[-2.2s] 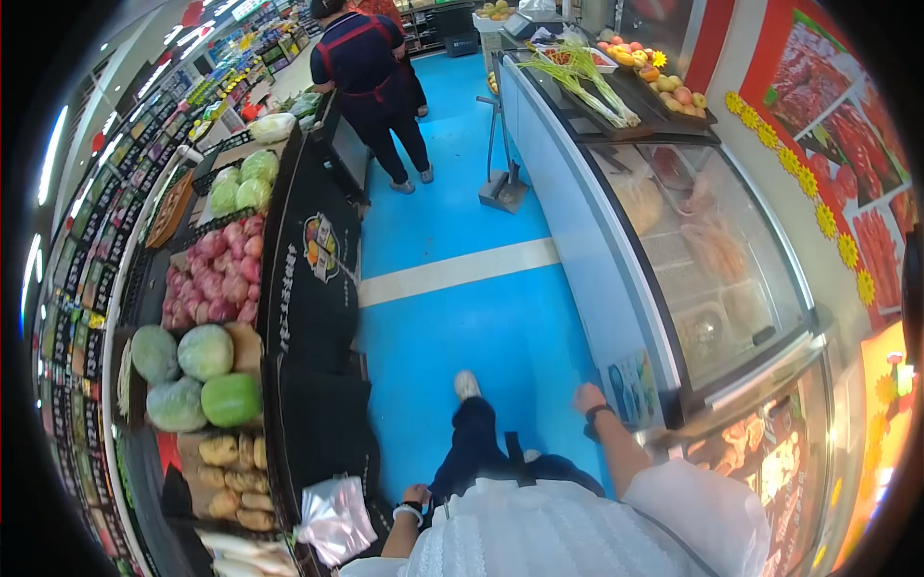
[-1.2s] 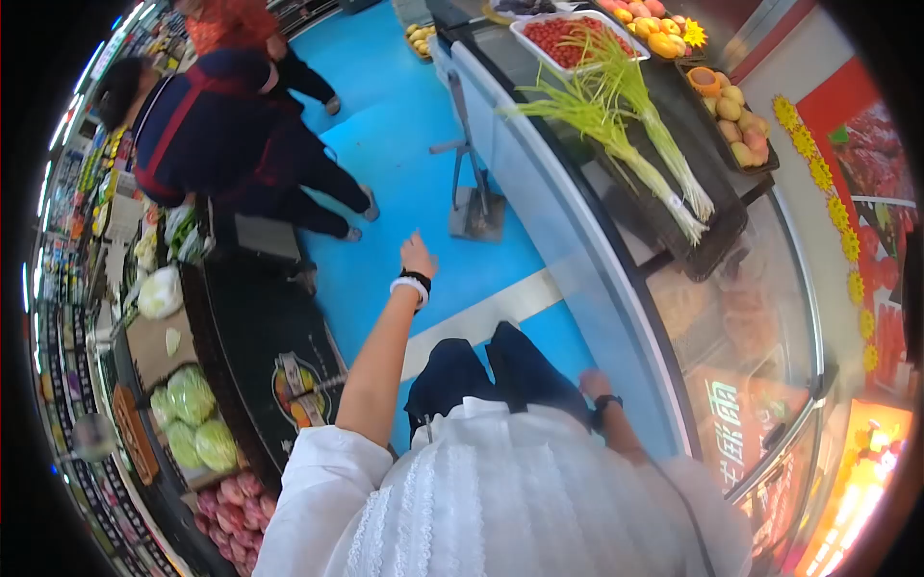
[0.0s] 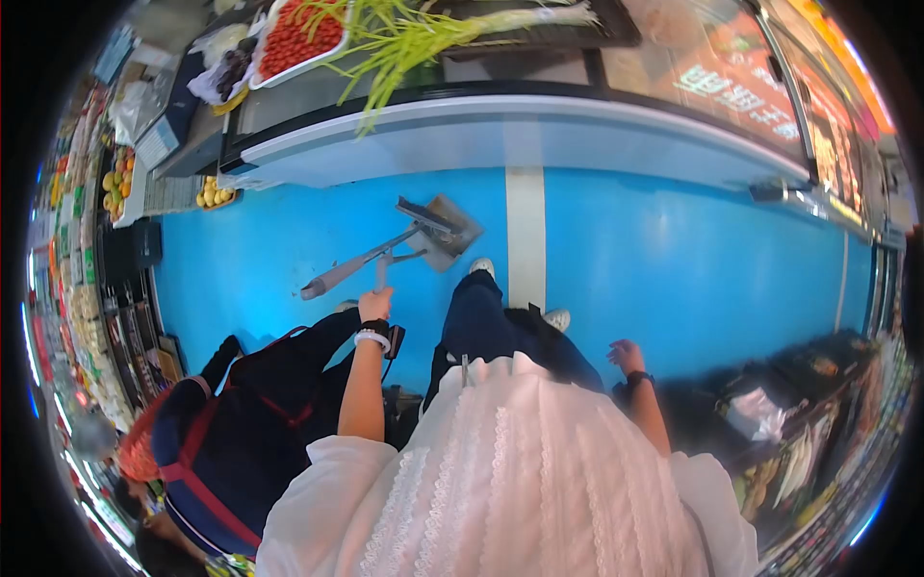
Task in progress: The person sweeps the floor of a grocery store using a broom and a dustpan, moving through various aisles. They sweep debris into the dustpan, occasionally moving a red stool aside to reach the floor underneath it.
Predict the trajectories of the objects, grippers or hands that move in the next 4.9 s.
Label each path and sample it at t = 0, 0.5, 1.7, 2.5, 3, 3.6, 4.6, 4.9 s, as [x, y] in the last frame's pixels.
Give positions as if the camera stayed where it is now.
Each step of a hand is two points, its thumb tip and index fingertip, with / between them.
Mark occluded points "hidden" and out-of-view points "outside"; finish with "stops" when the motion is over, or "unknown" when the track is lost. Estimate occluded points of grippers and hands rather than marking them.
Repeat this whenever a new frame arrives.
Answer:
gray long-handled dustpan: [442, 238] [504, 248] [722, 302] [766, 300] [797, 270] [823, 256] [842, 263] [850, 255]
gray long-handled broom: [387, 247] [466, 258] [753, 282] [830, 323] [845, 316] [841, 313] [855, 309] [865, 304]
left hand: [389, 287]/[386, 300] [482, 327]/[467, 332] [802, 319]/[795, 320] [843, 309]/[839, 307] [861, 283]/[858, 280] [877, 275]/[875, 274] [888, 272]/[886, 271] [891, 267]/[889, 267]
right hand: [617, 345]/[610, 345] [607, 411]/[602, 409] [855, 338]/[850, 319] [876, 345]/[876, 345] [879, 330]/[878, 329] [868, 326]/[867, 329] [879, 318]/[878, 319] [887, 311]/[886, 311]

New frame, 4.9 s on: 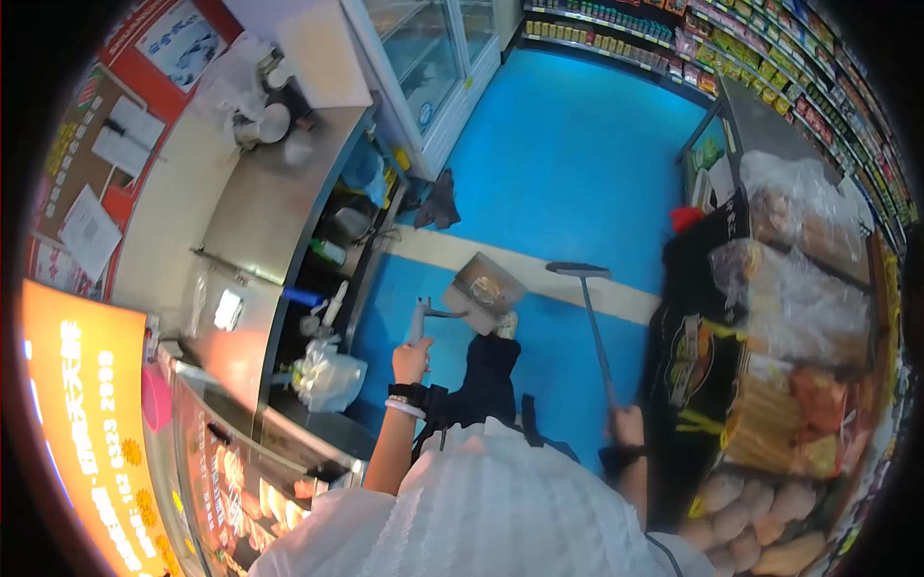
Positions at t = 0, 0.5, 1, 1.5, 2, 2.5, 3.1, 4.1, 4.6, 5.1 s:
gray long-handled dustpan: [482, 293] [513, 118] [561, 58] [582, 30] [628, 12] [690, 30] [756, 75] [823, 129] [845, 160] [859, 177]
gray long-handled broom: [596, 332] [614, 164] [646, 103] [645, 64] [672, 51] [713, 51] [764, 81] [827, 136] [852, 169] [865, 192]
left hand: [429, 339]/[427, 350] [470, 144]/[466, 155] [523, 56]/[521, 60] [552, 22]/[550, 25] [607, 3]/[604, 5] [666, 15]/[662, 15] [735, 51]/[733, 50] [812, 108]/[810, 106] [837, 137]/[836, 135] [851, 158]/[850, 156]
right hand: [616, 401]/[611, 416] [643, 219]/[647, 229] [658, 127]/[657, 133] [647, 76]/[650, 80] [672, 55]/[673, 61] [703, 47]/[702, 50] [749, 69]/[748, 72] [818, 124]/[817, 124] [847, 158]/[845, 160] [864, 186]/[862, 186]

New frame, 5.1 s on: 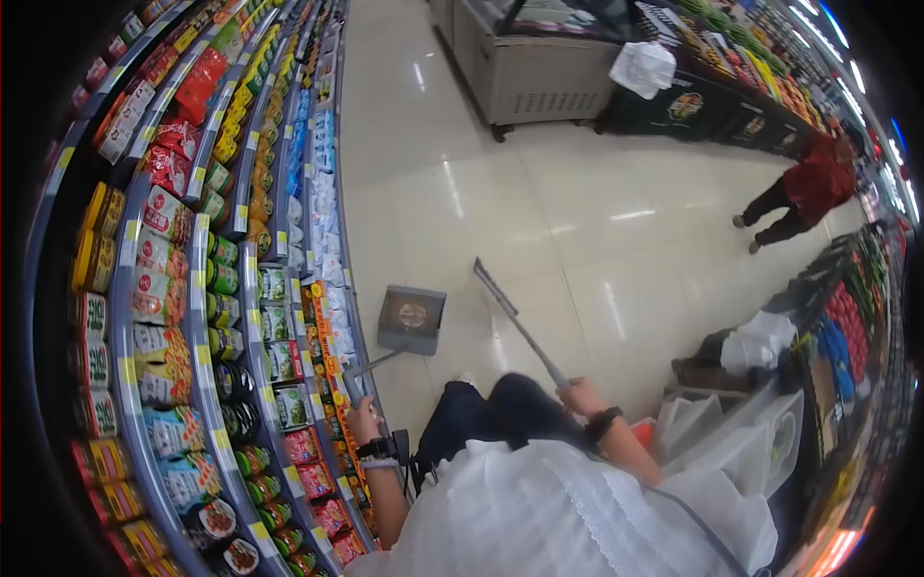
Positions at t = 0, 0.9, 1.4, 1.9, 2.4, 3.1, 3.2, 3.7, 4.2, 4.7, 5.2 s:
gray long-handled dustpan: [410, 320] [357, 84] [363, 31] outside outside outside outside outside outside outside outside
gray long-handled broom: [523, 330] [426, 69] [410, 22] outside outside outside outside outside outside outside outside
left hand: [368, 395]/[370, 408] [321, 112]/[321, 119] [331, 43]/[330, 47] [337, 6]/[336, 8] outside outside outside outside outside outside outside
right hand: [559, 390]/[560, 395] [449, 80]/[452, 84] [422, 26]/[424, 28] outside outside outside outside outside outside outside outside

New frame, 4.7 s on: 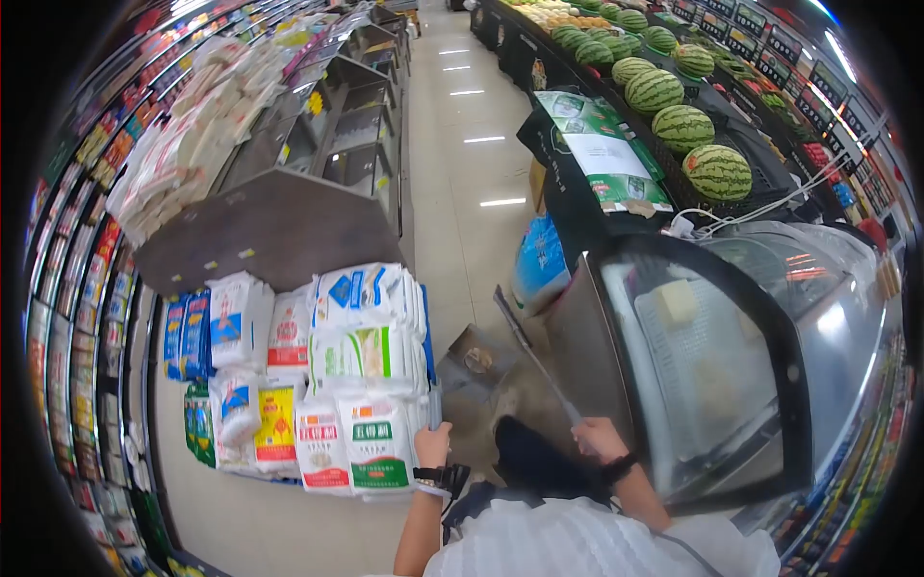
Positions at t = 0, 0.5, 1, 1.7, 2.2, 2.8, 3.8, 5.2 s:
gray long-handled dustpan: [474, 365] [476, 208] [450, 138] [452, 119] [451, 95] [442, 84] [448, 70] [446, 59]
gray long-handled broom: [537, 361] [516, 210] [481, 139] [473, 110] [502, 81] [447, 83] [495, 58] [495, 56]
left hand: [448, 423]/[445, 434] [434, 249]/[430, 258] [421, 166]/[418, 172] [430, 125]/[429, 128] [426, 97]/[426, 99] [424, 89]/[424, 90] [432, 66]/[432, 67] [429, 59]/[428, 60]
right hand: [576, 428]/[577, 434] [540, 263]/[542, 268] [508, 158]/[512, 162] [500, 103]/[502, 106] [522, 81]/[525, 84] [471, 83]/[474, 85] [522, 56]/[522, 57] [516, 57]/[515, 60]

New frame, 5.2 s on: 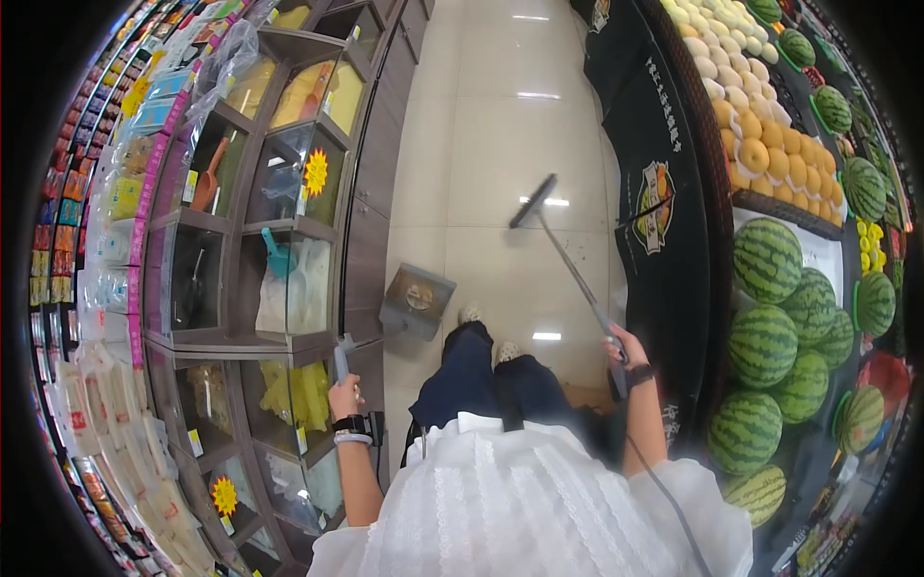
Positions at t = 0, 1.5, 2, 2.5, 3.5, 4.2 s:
gray long-handled dustpan: [416, 301] [422, 137] [426, 141] [439, 136] [432, 108] [454, 101]
gray long-handled broom: [566, 260] [550, 132] [443, 109] [547, 143] [437, 79] [581, 145]
left hand: [355, 376]/[353, 383] [350, 196]/[346, 206] [362, 201]/[358, 209] [367, 181]/[363, 189] [373, 150]/[369, 155] [380, 126]/[376, 130]
right hand: [612, 325]/[607, 325] [609, 170]/[605, 176] [473, 124]/[473, 129] [599, 181]/[594, 188] [460, 92]/[459, 97] [612, 186]/[609, 192]

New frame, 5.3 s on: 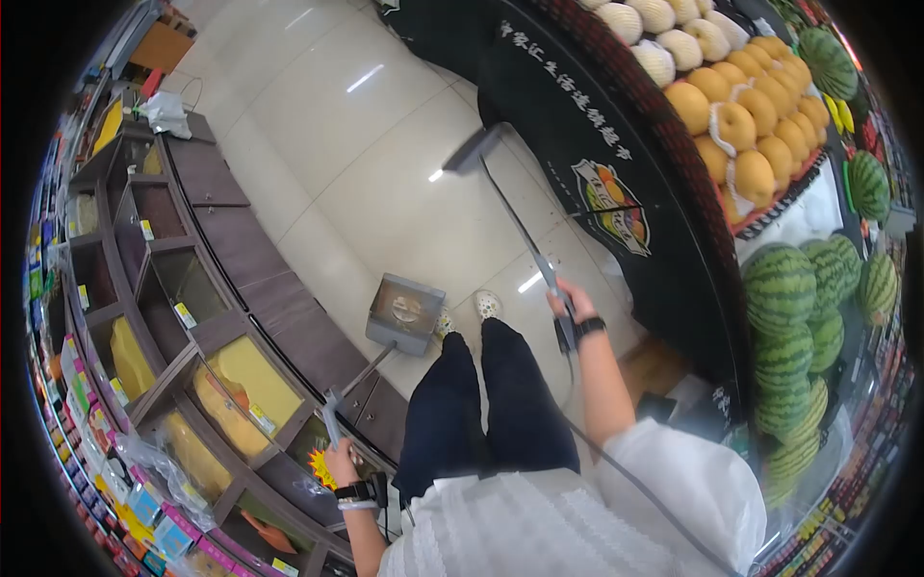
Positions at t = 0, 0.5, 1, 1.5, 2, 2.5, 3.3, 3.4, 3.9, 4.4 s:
gray long-handled dustpan: [404, 314] [422, 305] [458, 304] [496, 318] [519, 294] [498, 265] [502, 302] [503, 305] [514, 320] [520, 318]
gray long-handled broom: [514, 218] [588, 314] [595, 265] [626, 370] [621, 363] [596, 410] [577, 414] [571, 425] [575, 488] [555, 428]
left hand: [345, 436]/[346, 446] [347, 410]/[345, 418] [355, 404]/[350, 412] [379, 369]/[372, 377] [386, 334]/[377, 342] [370, 267]/[357, 269] [410, 280]/[397, 281] [412, 279]/[400, 279] [435, 283]/[425, 284] [449, 279]/[438, 280]
right hand: [557, 276]/[547, 281] [634, 410]/[631, 388] [603, 347]/[605, 321] [621, 457]/[630, 437] [585, 434]/[597, 418] [554, 482]/[567, 472] [517, 458]/[532, 448] [513, 482]/[528, 471] [523, 516]/[534, 513] [492, 459]/[508, 454]

